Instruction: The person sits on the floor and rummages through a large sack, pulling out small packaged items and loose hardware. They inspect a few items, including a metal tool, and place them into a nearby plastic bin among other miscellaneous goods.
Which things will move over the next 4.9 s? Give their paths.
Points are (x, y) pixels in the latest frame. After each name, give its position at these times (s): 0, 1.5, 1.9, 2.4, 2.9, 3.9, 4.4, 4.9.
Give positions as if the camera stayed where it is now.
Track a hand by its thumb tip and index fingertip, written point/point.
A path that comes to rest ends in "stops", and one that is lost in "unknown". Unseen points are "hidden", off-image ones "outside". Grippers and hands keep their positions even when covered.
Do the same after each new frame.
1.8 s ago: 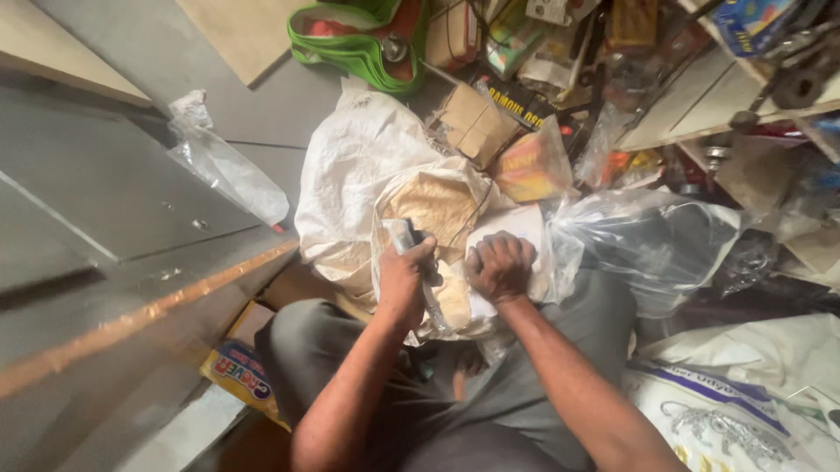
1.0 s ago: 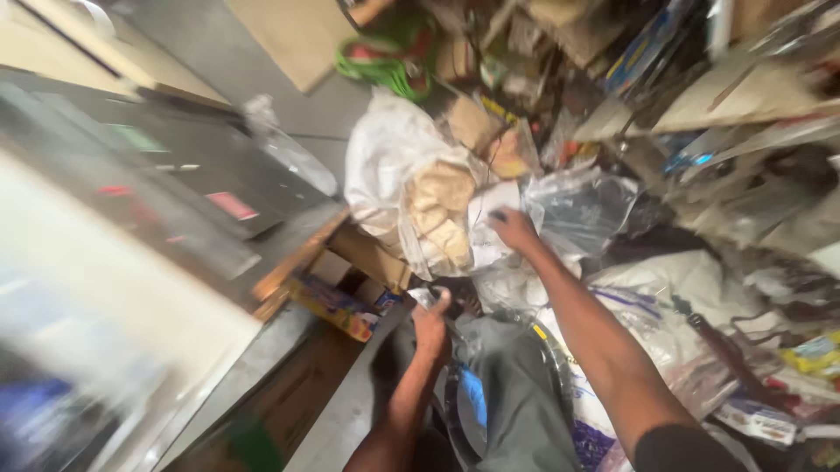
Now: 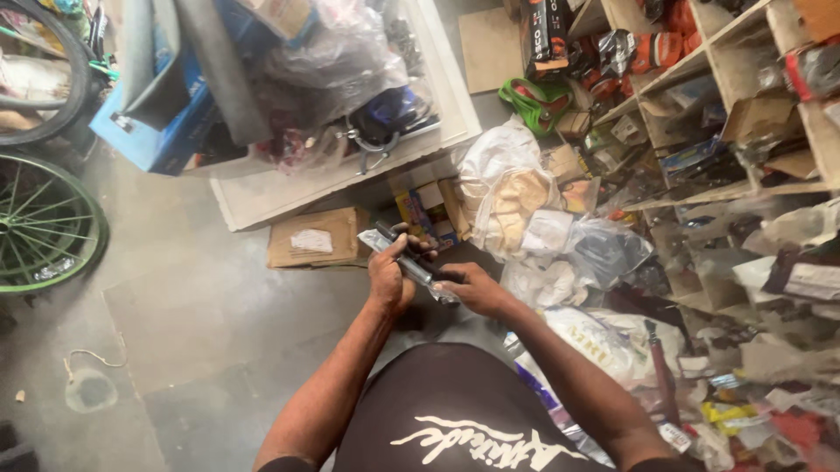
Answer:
bunch of black and plastic-wrapped axles: (408, 261) (370, 129) (397, 85) (344, 26) (365, 45) (363, 63) stops
bubble-wrapped bicycle saddle: (339, 26) (339, 26) (339, 26) (319, 3) outside outside (333, 6) (333, 6)
left hand: (401, 236)/(404, 227) (372, 106)/(370, 110) (421, 79)/(419, 80) (366, 18)/(359, 7) (376, 37)/(353, 25) (378, 50)/(363, 51) (376, 56)/(361, 53) (375, 54)/(370, 51)
right hand: (437, 286)/(437, 290) (398, 25)/(400, 10) outside (353, 10)/(346, 25) (374, 23)/(366, 24) (401, 17)/(398, 13) outside outside

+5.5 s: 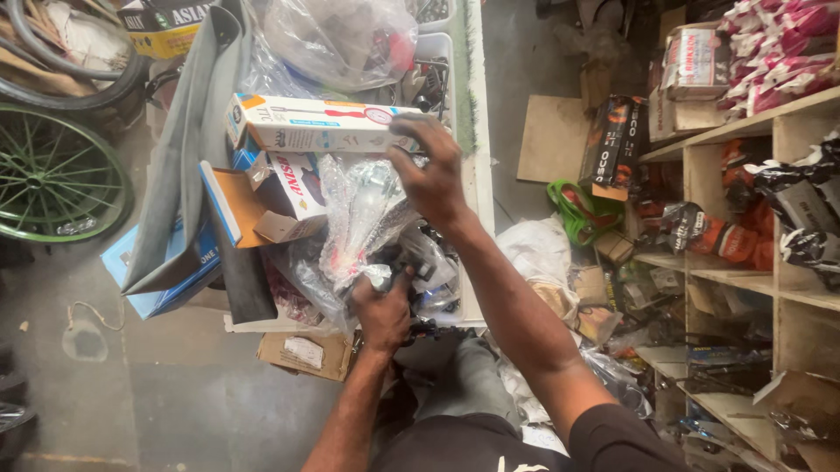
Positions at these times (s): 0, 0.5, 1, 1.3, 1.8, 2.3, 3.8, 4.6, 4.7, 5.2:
bunch of black and plastic-wrapped axles: (381, 278) (299, 346) (128, 410) (80, 432) (68, 391) outside outside outside outside outside
yellow and black Asian box: (168, 26) hidden hidden hidden hidden hidden outside outside stops
left hand: (408, 267)/(403, 268) (295, 319)/(307, 303) (53, 381)/(87, 396) (24, 420)/(58, 401) (47, 384)/(66, 363) outside outside outside outside outside
right hand: (396, 149)/(394, 128) (320, 384)/(325, 362) (186, 428)/(206, 400) (123, 455)/(141, 415) (110, 405)/(124, 389) outside (127, 15)/(149, 12) outside outside outside

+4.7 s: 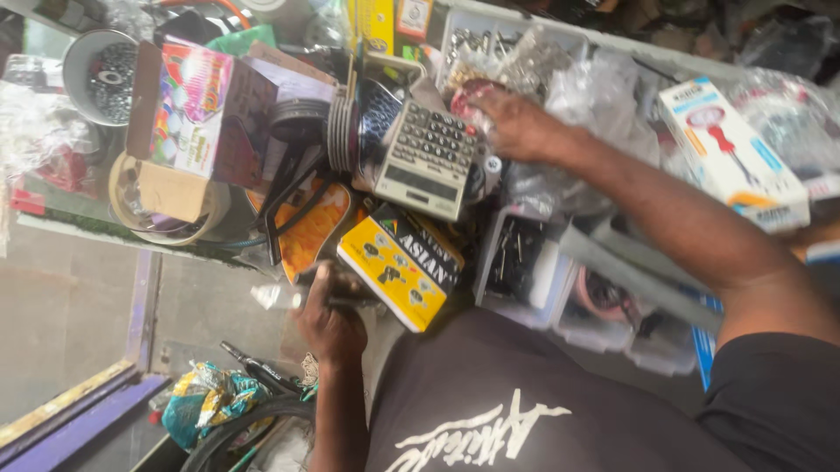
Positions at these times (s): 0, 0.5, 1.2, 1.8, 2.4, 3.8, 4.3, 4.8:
bunch of black and plastic-wrapped axles: (322, 295) (341, 236) (315, 219) (356, 166) (379, 149) (495, 117) stops
long white tyre gauge box: (730, 151) (730, 151) (730, 151) (730, 151) (730, 151) (798, 141) (821, 184) (742, 220)
grey calculator: (428, 160) (384, 183) (395, 184) (395, 184) (396, 176) (376, 175) stops
translucent white plastic bag: (588, 125) (588, 125) (588, 125) (577, 159) (486, 145) (458, 176) stops
left hand: (320, 273)/(325, 266) (374, 221)/(375, 211) (326, 205)/(342, 190) (378, 166)/(392, 149) (398, 146)/(409, 139) (513, 85)/(511, 91) stops
right hand: (489, 136)/(465, 101) (447, 179)/(435, 156) (515, 146)/(513, 89) (554, 136)/(564, 120) (459, 219)/(456, 215) (663, 134)/(667, 77) (743, 221)/(698, 174) (633, 156)/(640, 140)

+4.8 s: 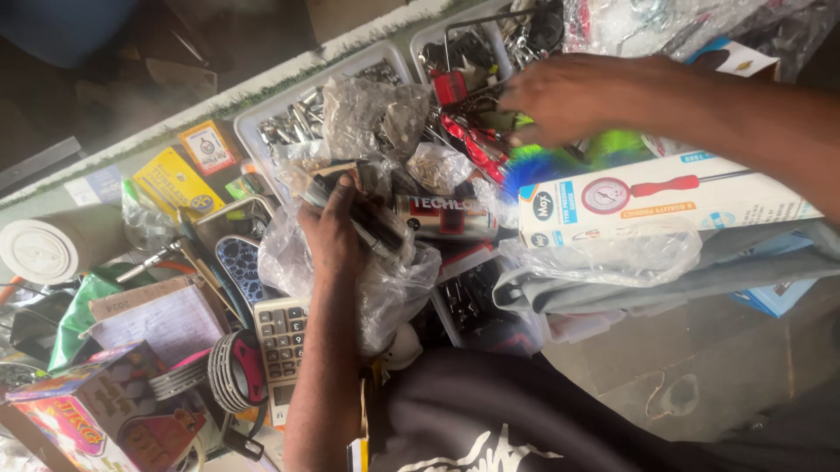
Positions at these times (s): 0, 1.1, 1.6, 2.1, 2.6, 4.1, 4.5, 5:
bunch of black and plastic-wrapped axles: (354, 216) (354, 216) (363, 228) (359, 243) (350, 251) (347, 252) stops
long red packet: (475, 144) (475, 144) (484, 125) (546, 101) (513, 122) stops
small clear bag of beige parts: (438, 168) (438, 168) (438, 168) (438, 168) (481, 162) (492, 154) stops
crumpled grimy plastic bag of parts: (374, 118) (374, 118) (374, 118) (374, 118) (374, 118) (443, 28) (453, 75) (439, 76)
left hand: (347, 177)/(352, 177) (343, 179)/(347, 177) (383, 210)/(375, 197) (376, 222)/(369, 211) (358, 232)/(350, 219) (355, 227)/(349, 213) (354, 226)/(346, 211) (349, 231)/(340, 217)
right hand: (520, 143)/(519, 109) (539, 152)/(527, 135) (518, 174)/(509, 160) (495, 153)/(482, 131) (496, 148)/(483, 140) outside (487, 52)/(462, 41) (354, 204)/(321, 165)

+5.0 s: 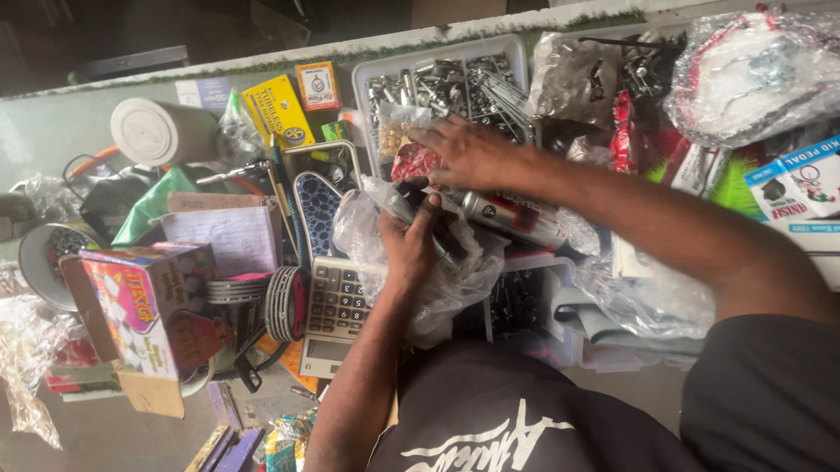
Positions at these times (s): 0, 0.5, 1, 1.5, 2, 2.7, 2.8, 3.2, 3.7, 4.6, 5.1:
bunch of black and plastic-wrapped axles: (419, 215) (408, 214) (407, 208) (406, 213) (397, 218) (405, 210) stops
small cardboard box of red pieces: (416, 163) (449, 178) (466, 152) (503, 116) (511, 110) stops
left hand: (434, 198)/(425, 184) (408, 194)/(399, 181) (419, 188)/(409, 180) (414, 186)/(403, 181) (397, 193)/(385, 186) (410, 189)/(399, 181) stops
right hand: (436, 178)/(417, 132) (463, 196)/(451, 177) (489, 148)/(474, 126) (514, 87)/(500, 91) (478, 196)/(477, 189) (487, 184)/(487, 180) (483, 172)/(490, 171) (476, 171)/(458, 155) (461, 161)/(468, 165) (463, 144)/(470, 145) (463, 154)/(481, 159)

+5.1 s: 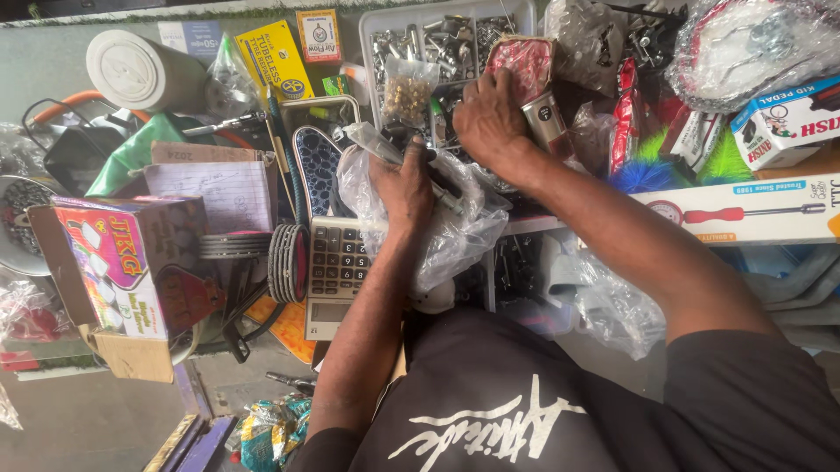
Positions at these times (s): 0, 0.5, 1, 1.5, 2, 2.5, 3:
bunch of black and plastic-wrapped axles: (409, 163) (403, 157) (412, 144) (315, 286) (297, 296) (359, 344) (490, 414)
silver metal axle: hidden (453, 87) (429, 113) (404, 142) (370, 118) (513, 197) (509, 376)
left hand: (417, 139)/(404, 132) (416, 140)/(406, 133) (446, 141)/(442, 122) (275, 261)/(295, 240) (246, 297)/(277, 253) (321, 342)/(338, 304) (466, 397)/(511, 337)
right hand: (466, 117)/(483, 123) (478, 83)/(467, 78) (433, 112)/(447, 103) (453, 100)/(442, 96) (403, 128)/(409, 112) (578, 226)/(564, 241) (542, 423)/(528, 393)

